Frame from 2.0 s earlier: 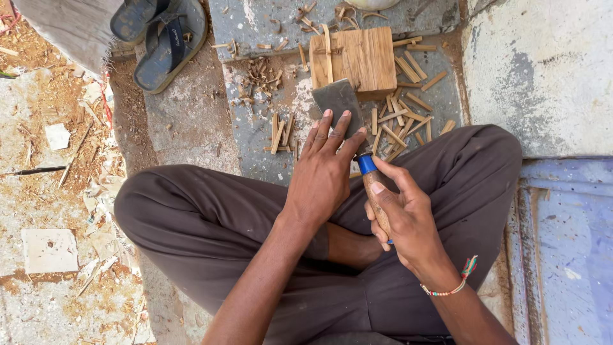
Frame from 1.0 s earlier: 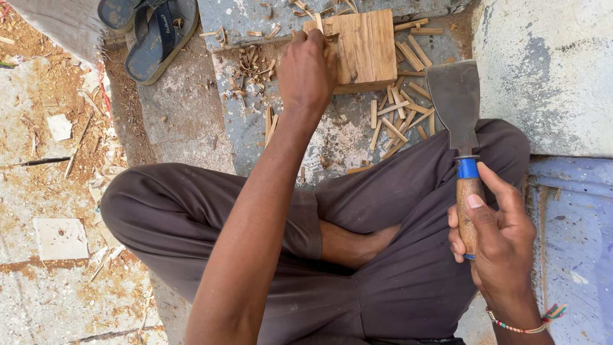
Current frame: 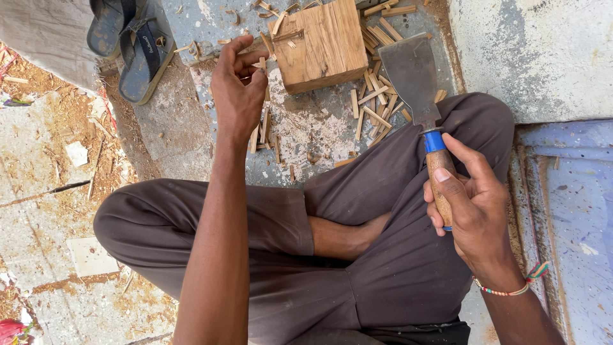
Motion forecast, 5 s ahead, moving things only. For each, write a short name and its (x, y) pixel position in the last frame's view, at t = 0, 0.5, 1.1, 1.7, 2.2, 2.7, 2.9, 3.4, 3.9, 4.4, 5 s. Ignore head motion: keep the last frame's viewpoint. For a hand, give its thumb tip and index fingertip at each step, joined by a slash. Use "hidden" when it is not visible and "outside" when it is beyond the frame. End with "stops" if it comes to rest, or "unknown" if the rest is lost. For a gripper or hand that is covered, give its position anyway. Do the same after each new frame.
wide chisel with wooden handle and blue collar: (432, 134) (432, 134) (430, 135) (426, 134) (423, 133) (422, 135) (423, 134) (422, 134) (422, 133) (352, 158) (323, 151)
thin wooden stick: (264, 79) (295, 68) (292, 55) (292, 46) (296, 26) (274, 53) (283, 52) (283, 60) (287, 54) stops
left hand: (255, 75)/(247, 37) (281, 49)/(268, 35) (296, 53)/(286, 41) (277, 58)/(279, 55) (280, 37)/(280, 37) (268, 68)/(267, 65) (286, 65)/(277, 60) (280, 68)/(274, 71) (261, 57)/(270, 64) (306, 155)/(305, 117) (307, 148)/(313, 120)

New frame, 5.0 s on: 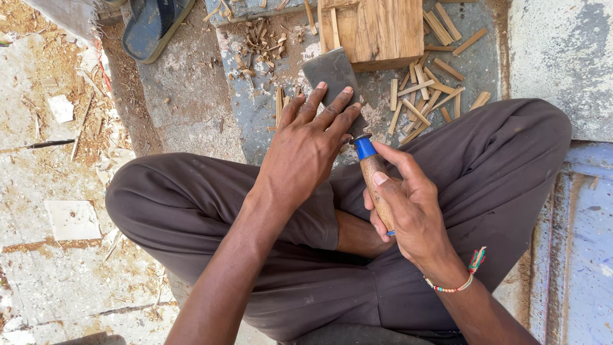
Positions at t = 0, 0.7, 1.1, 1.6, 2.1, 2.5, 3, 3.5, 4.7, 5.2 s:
wide chisel with wooden handle and blue collar: (361, 141) (358, 113) (379, 106) (519, 167) (516, 161) (526, 161) (529, 161) (519, 137) (512, 147) (510, 150)
thin wooden stick: (335, 29) (335, 29) (329, 17) (323, 5) (309, 39) (311, 31) (312, 45) hidden hidden hidden
left hand: (342, 135)/(354, 106) (330, 117)/(352, 75) (353, 96)/(352, 62) (325, 21)/(314, 17) (303, 49)/(310, 31) (305, 42)/(318, 22) (311, 57)/(310, 45) (283, 75)/(285, 65) (280, 82)/(285, 80) (269, 84)/(272, 84)
right hand: (378, 174)/(372, 144) (369, 138)/(365, 117) (399, 141)/(392, 114) (529, 208)/(529, 177) (531, 198)/(527, 167) (547, 198)/(538, 173) (552, 195)/(540, 170) (537, 172)/(525, 153) (534, 185)/(519, 159) (538, 183)/(520, 161)

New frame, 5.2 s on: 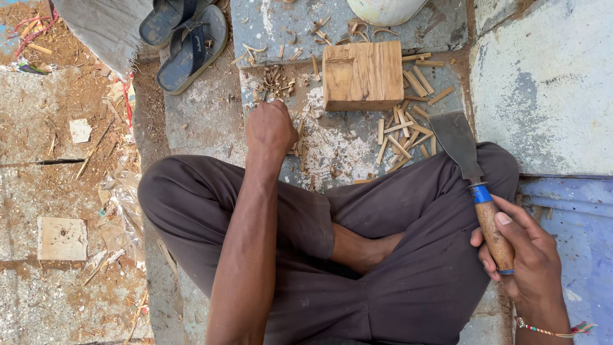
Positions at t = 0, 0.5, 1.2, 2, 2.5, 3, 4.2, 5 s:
thin wooden stick: (399, 147) (399, 147) (399, 147) (398, 131) (370, 106) (357, 91) (333, 94) (337, 95)
left hand: (278, 121)/(280, 122) (282, 128)/(286, 126) (350, 142)/(344, 141) (380, 148)/(379, 146) (362, 114)/(372, 96) (355, 94)/(362, 81) (341, 98)/(336, 78) (338, 89)/(337, 76)
right hand: (502, 214)/(487, 197) (506, 219)/(488, 204) (509, 218)/(488, 202) (514, 215)/(487, 201) (514, 215)/(487, 201) (517, 214)/(494, 203) stops

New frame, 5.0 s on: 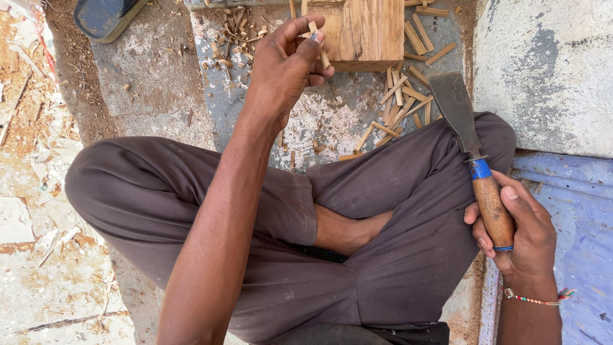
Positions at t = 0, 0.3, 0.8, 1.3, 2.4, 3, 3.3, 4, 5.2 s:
wide chisel with wooden handle and blue collar: (478, 161) (477, 162) (471, 161) (460, 164) (480, 150) (481, 152) (479, 153) (480, 152) (488, 147)
thin wooden stick: (319, 45) (311, 33) (317, 27) (318, 28) (330, 124) stops
flat wooden stick: hidden hidden hidden hidden hidden (382, 79) (396, 97) (407, 121) (324, 51)
left hand: (321, 38)/(318, 18) (311, 41)/(297, 18) (306, 24)/(298, 31) (315, 16)/(303, 28) (376, 97)/(374, 91) (381, 93)/(374, 93) (386, 106)/(388, 101) (407, 141)/(406, 120) (318, 63)/(312, 42)
right hand: (511, 188)/(483, 173) (511, 187)/(483, 173) (505, 190)/(478, 173) (458, 204)/(463, 179) (483, 187)/(480, 170) (485, 188)/(480, 172) (486, 188)/(478, 171) (486, 188)/(479, 171) (497, 181)/(492, 167)

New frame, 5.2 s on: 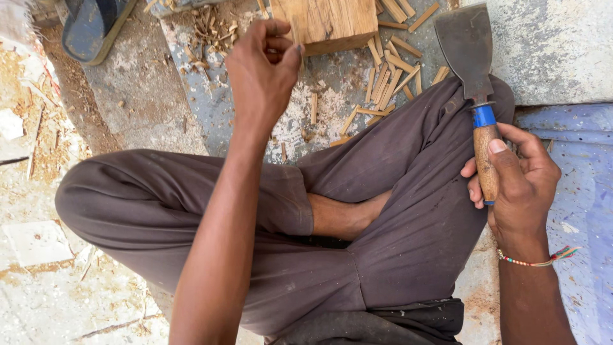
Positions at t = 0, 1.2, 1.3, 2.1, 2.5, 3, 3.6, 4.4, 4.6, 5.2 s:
wide chisel with wooden handle and blue collar: (483, 107) (485, 111) (484, 110) (375, 138) (333, 129) (326, 130) (313, 127) (319, 133) (321, 126) (331, 117)
flat wooden stick: (295, 34) (290, 10) (290, 16) (293, 10) (297, 10) (301, 12) (294, 10) outside stops
left hand: (291, 48)/(281, 27) (293, 11)/(283, 8) (288, 10)/(283, 11) (295, 7)/(286, 18) (303, 6)/(285, 16) (303, 9)/(290, 18) (292, 5)/(275, 5) (288, 131)/(305, 97) (291, 123)/(307, 91) (310, 114)/(315, 81)
right hand: (495, 142)/(490, 128) (498, 145)/(493, 130) (499, 145)/(493, 131) (387, 186)/(393, 149) (351, 166)/(347, 139) (341, 166)/(340, 139) (325, 164)/(330, 126) (333, 167)/(329, 139) (331, 151)/(329, 125) (347, 149)/(340, 118)

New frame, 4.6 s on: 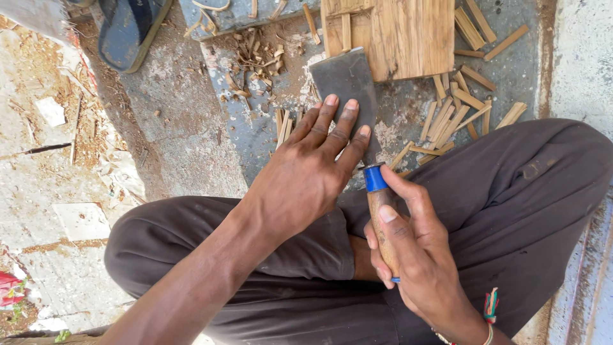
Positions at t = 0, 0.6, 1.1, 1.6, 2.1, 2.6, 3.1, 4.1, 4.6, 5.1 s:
wide chisel with wooden handle and blue collar: (374, 170) (388, 166) (371, 177) (373, 179) (374, 122) (371, 130) (370, 120) (558, 156) (555, 156) (524, 168)
flat wooden stick: (347, 33) (347, 33) (347, 33) (347, 33) (347, 33) (347, 33) (341, 28) (335, 22) (338, 35) (340, 30)
left hand: (338, 161)/(359, 126) (362, 157)/(373, 122) (345, 173)/(359, 136) (350, 176)/(360, 134) (347, 117)/(359, 77) (342, 130)/(358, 85) (342, 115)/(360, 75) (317, 37)/outside (324, 30)/(320, 29) (319, 3)/(319, 16)
right hand: (386, 205)/(380, 165) (405, 210)/(398, 166) (388, 223)/(381, 181) (390, 219)/(382, 181) (388, 164)/(382, 126) (387, 171)/(379, 135) (386, 156)/(378, 121) (560, 208)/(568, 161) (558, 208)/(566, 159) (524, 222)/(531, 171)

